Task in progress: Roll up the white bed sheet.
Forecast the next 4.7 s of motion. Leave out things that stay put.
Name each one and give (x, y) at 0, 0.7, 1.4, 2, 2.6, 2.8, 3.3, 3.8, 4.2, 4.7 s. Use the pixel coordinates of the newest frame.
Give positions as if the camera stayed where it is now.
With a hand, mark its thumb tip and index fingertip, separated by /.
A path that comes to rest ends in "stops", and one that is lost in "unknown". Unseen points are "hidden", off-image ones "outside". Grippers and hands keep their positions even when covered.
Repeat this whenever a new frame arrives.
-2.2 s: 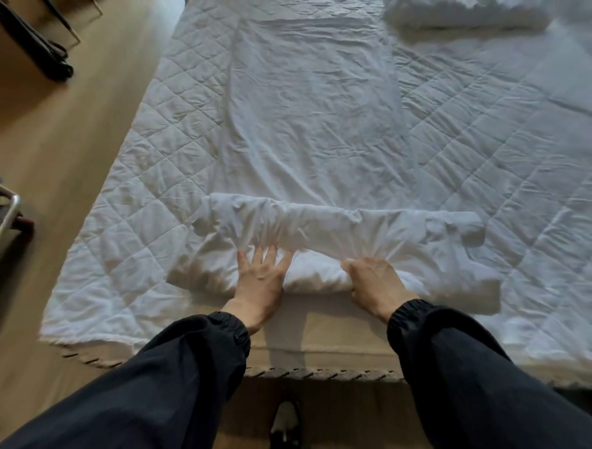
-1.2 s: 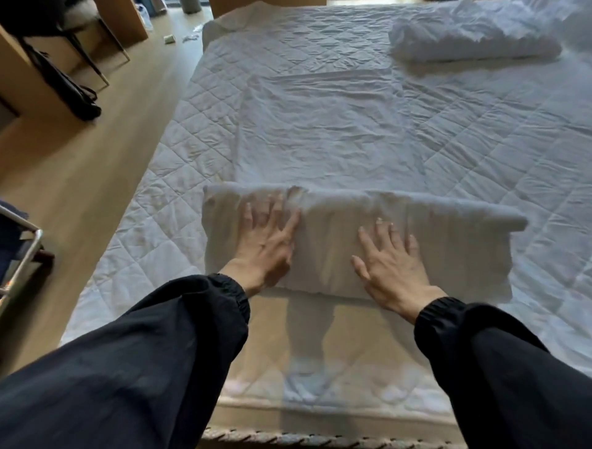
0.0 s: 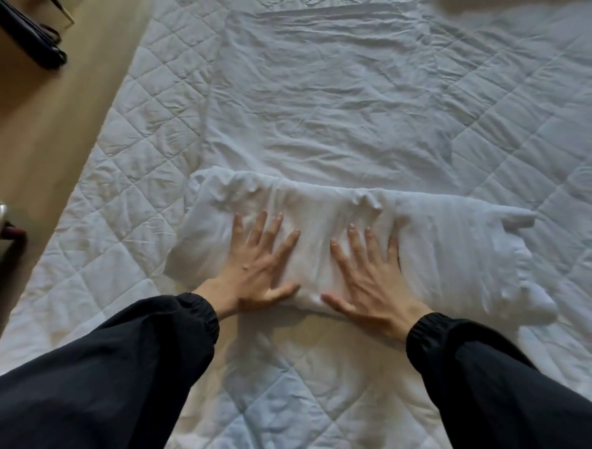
white bed sheet: (356, 245) (364, 282) (348, 337) (358, 240) (360, 246) (356, 247) (361, 249) (368, 249) (382, 348) (381, 267)
left hand: (299, 280)/(296, 226) (263, 326)/(301, 273) (256, 346)/(249, 336) (294, 242)/(286, 207) (309, 248)/(299, 202) (307, 249)/(299, 207) (313, 259)/(304, 210) (257, 301)/(291, 256) (271, 398)/(293, 370) (282, 257)/(280, 218)
right hand: (324, 290)/(337, 236) (376, 315)/(367, 316) (464, 360)/(460, 362) (358, 277)/(358, 248) (343, 260)/(355, 222) (341, 261)/(353, 225) (360, 324)/(350, 257) (378, 282)/(364, 278) (421, 382)/(413, 383) (421, 255)/(398, 212)

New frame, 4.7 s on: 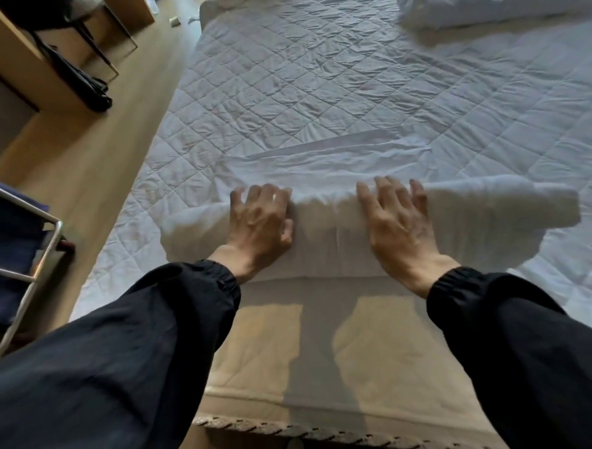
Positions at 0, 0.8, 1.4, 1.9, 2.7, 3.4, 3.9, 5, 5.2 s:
white bed sheet: (356, 227) (352, 224) (352, 224) (353, 217) (357, 276) (354, 238) (350, 238) (343, 225) (343, 225)
left hand: (283, 220)/(283, 197) (307, 204)/(300, 175) (308, 209)/(299, 177) (299, 263)/(306, 203) (277, 314)/(304, 287) (273, 209)/(267, 191) (294, 221)/(284, 192) (235, 166)/(247, 166) (108, 123)/(141, 115)
right hand: (384, 217)/(367, 188) (344, 201)/(352, 174) (338, 213)/(350, 183) (362, 247)/(346, 209) (370, 305)/(378, 313) (363, 220)/(362, 186) (340, 214)/(350, 191) (285, 199)/(294, 186) (235, 149)/(250, 137)

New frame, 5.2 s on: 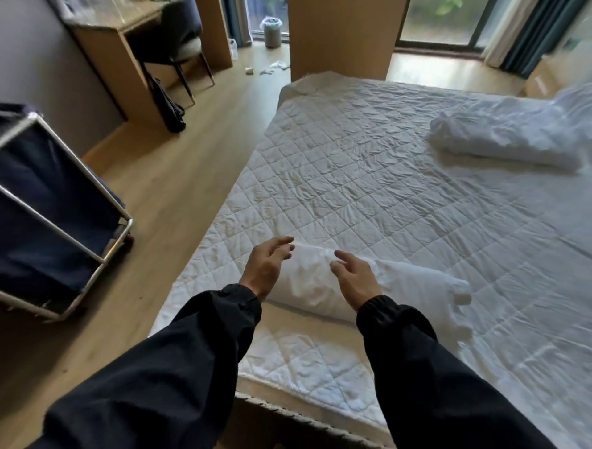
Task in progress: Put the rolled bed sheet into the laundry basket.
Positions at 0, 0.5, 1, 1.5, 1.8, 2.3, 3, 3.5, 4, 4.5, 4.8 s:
left hand: (288, 245)/(296, 239) (125, 392)/(141, 333) outside outside outside outside (66, 38)/(78, 34) outside/(148, 2) outside outside outside
right hand: (331, 263)/(333, 252) (317, 366)/(316, 313) outside/(0, 392) outside outside outside (129, 62)/(140, 56) (189, 26)/(198, 26) (239, 2)/(246, 0) outside outside

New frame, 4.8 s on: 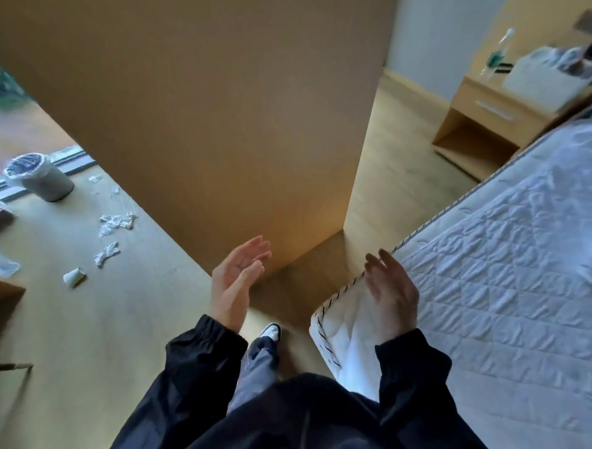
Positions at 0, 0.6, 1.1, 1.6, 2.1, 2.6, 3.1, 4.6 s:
left hand: (264, 260)/(264, 238) (334, 137)/(346, 130) (482, 78)/(493, 81) (588, 55)/outside outside outside outside outside
right hand: (371, 267)/(375, 250) (400, 190)/(416, 182) (502, 140)/(520, 142) outside outside outside outside outside

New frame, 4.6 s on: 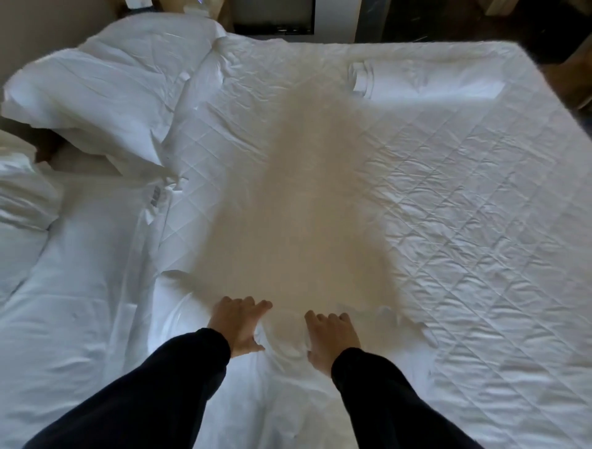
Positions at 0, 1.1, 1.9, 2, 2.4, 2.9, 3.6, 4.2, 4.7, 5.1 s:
wrinkled white linen bundle: (291, 338) outside outside outside hidden hidden outside outside outside outside

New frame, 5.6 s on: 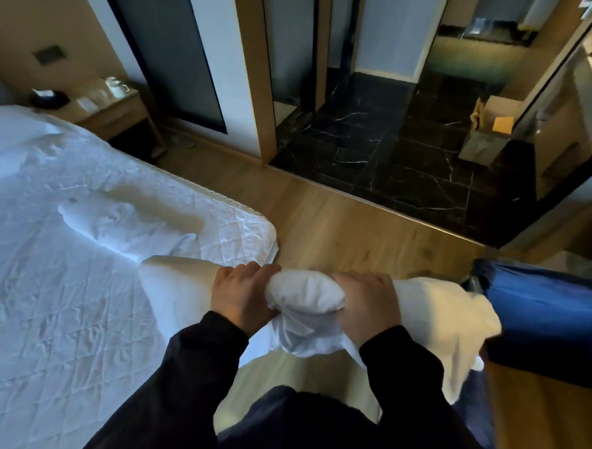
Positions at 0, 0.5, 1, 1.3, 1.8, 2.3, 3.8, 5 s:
wrinkled white linen bundle: (310, 307) (308, 186) (303, 111) (287, 90) (230, 91) (171, 98) (104, 199) (120, 218)
left hand: (280, 301)/(274, 278) (288, 189)/(280, 176) (287, 114)/(280, 103) (275, 94)/(264, 89) (228, 91)/(213, 98) (172, 99)/(160, 112) (119, 192)/(116, 208) (121, 225)/(108, 239)
right hand: (344, 317)/(337, 298) (333, 186)/(324, 173) (322, 110)/(314, 99) (302, 87)/(292, 80) (235, 83)/(225, 85) (162, 89)/(156, 95) (120, 184)/(113, 194) (109, 222)/(94, 233)

